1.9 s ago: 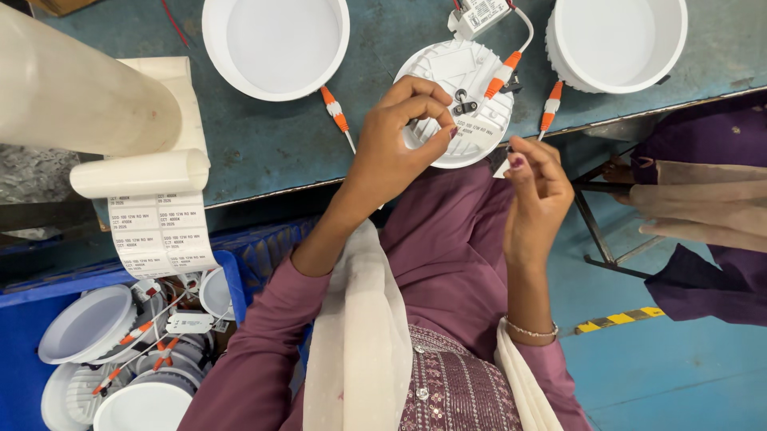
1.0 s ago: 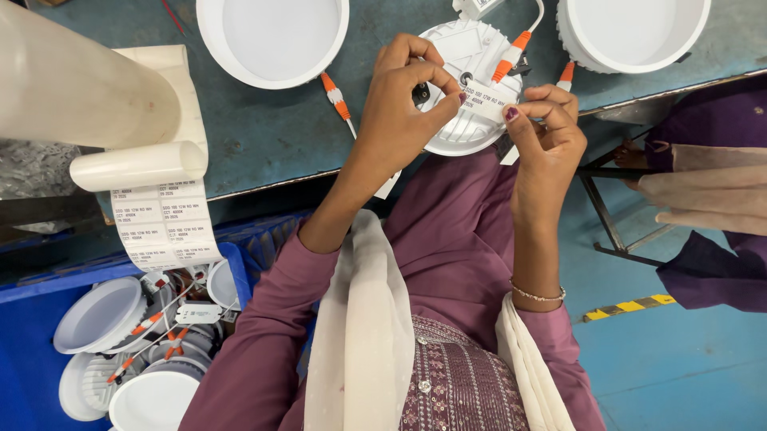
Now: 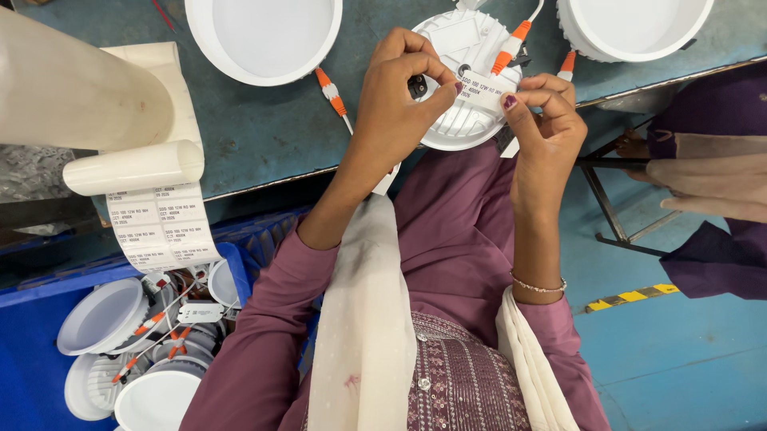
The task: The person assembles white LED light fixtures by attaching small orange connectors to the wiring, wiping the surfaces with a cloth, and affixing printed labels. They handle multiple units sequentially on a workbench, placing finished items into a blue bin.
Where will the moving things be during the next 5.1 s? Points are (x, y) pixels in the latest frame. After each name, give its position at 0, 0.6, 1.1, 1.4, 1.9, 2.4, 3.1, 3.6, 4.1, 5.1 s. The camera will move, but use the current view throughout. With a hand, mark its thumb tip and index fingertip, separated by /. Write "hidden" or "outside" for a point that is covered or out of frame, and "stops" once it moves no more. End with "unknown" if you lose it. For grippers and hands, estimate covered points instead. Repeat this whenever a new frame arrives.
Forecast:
round white LED fixture with orange connector: (465, 79) (465, 79) (465, 79) (465, 79) (465, 79) (465, 79) (465, 79) (465, 79) (460, 106) (459, 104)
small white printed label: (483, 91) (482, 83) (485, 93) (488, 100) (494, 100) (499, 100) (489, 102) (488, 104) hidden hidden
left hand: (455, 90)/(449, 88) (458, 81)/(449, 78) (471, 110)/(466, 99) (480, 120)/(478, 108) (487, 117)/(480, 109) (493, 115)/(482, 101) (489, 114)/(480, 106) (486, 116)/(479, 109) (483, 115)/(475, 101) (497, 94)/(478, 93)
right hand: (505, 99)/(508, 102) (498, 92)/(502, 94) (499, 98)/(502, 100) (499, 98)/(502, 101) (502, 102)/(504, 106) (505, 103)/(503, 110) (497, 105)/(497, 105) (493, 105)/(494, 96) (511, 101)/(507, 57) (495, 106)/(470, 77)

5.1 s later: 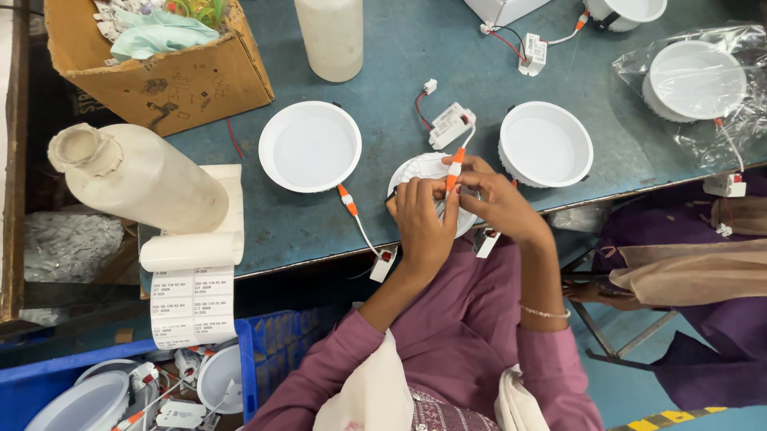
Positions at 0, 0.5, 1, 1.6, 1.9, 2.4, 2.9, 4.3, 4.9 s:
round white LED fixture with orange connector: (431, 195) (431, 191) (430, 189) (429, 187) (431, 185) (442, 141) outside hidden hidden
curled strip of printed labels: (192, 269) (192, 269) (192, 269) (192, 269) (192, 269) (192, 269) (192, 269) (181, 286) (190, 288)
left hand: (457, 192)/(445, 191) (443, 184)/(441, 182) (449, 192)/(439, 189) (449, 181)/(440, 174) (418, 184)/(388, 158) (398, 172)/(396, 149) (411, 207)/(409, 189) (192, 292)/(177, 278) (146, 321)/(170, 289)
right hand: (456, 199)/(439, 182) (452, 190)/(449, 186) (466, 165)/(459, 160) (479, 176)/(478, 162) (474, 167)/(465, 159) (438, 142)/(440, 109) (602, 32)/(597, 13) (264, 261)/(254, 254) (244, 296)/(221, 296)

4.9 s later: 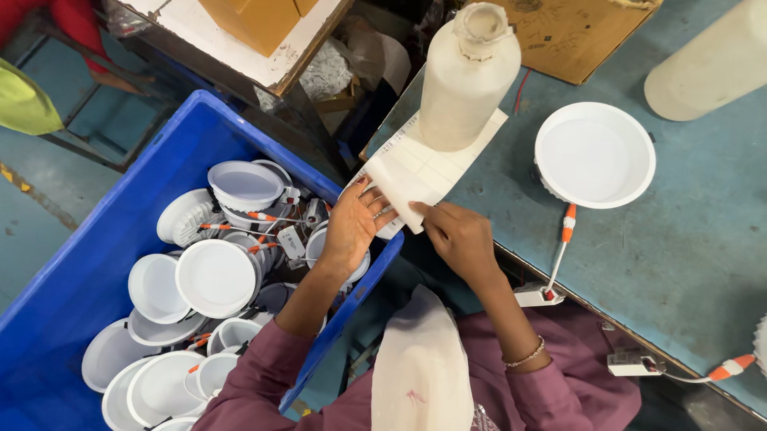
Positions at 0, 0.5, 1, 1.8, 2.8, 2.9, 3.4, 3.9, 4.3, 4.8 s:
small white printed label: hidden hidden (363, 221) (381, 220) (473, 210) (466, 184) (668, 330) outside (623, 370) (719, 425)
curled strip of printed labels: (401, 182) (409, 162) (397, 169) (398, 166) (412, 168) (407, 171) (389, 152) stops
left hand: (359, 179)/(382, 169) (354, 187)/(332, 162) (341, 217)/(349, 209) (356, 210)/(360, 211) (400, 195)/(366, 165) (392, 197)/(355, 167) (609, 317)/(617, 335) outside/(692, 430) (611, 357)/(612, 356) (630, 345)/(649, 338)
right hand: (428, 221)/(415, 206) (467, 164)/(471, 173) (374, 231)/(373, 216) (371, 211)/(368, 201) (456, 194)/(459, 187) (479, 194)/(482, 188) (685, 366)/(702, 366) outside outside outside

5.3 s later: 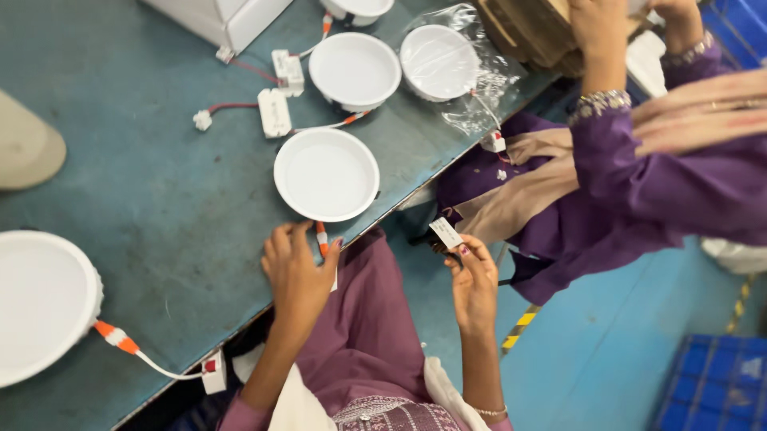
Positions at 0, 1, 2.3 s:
round white LED fixture with orange connector: (326, 174) (308, 191) (303, 219)
small white printed label: (446, 233) (397, 243) (384, 279)
left hand: (338, 245)/(309, 224) (299, 224)/(297, 218) (314, 246)/(316, 231)
right hand: (467, 252)/(460, 239) (413, 250)/(404, 238) (408, 280)/(398, 271)

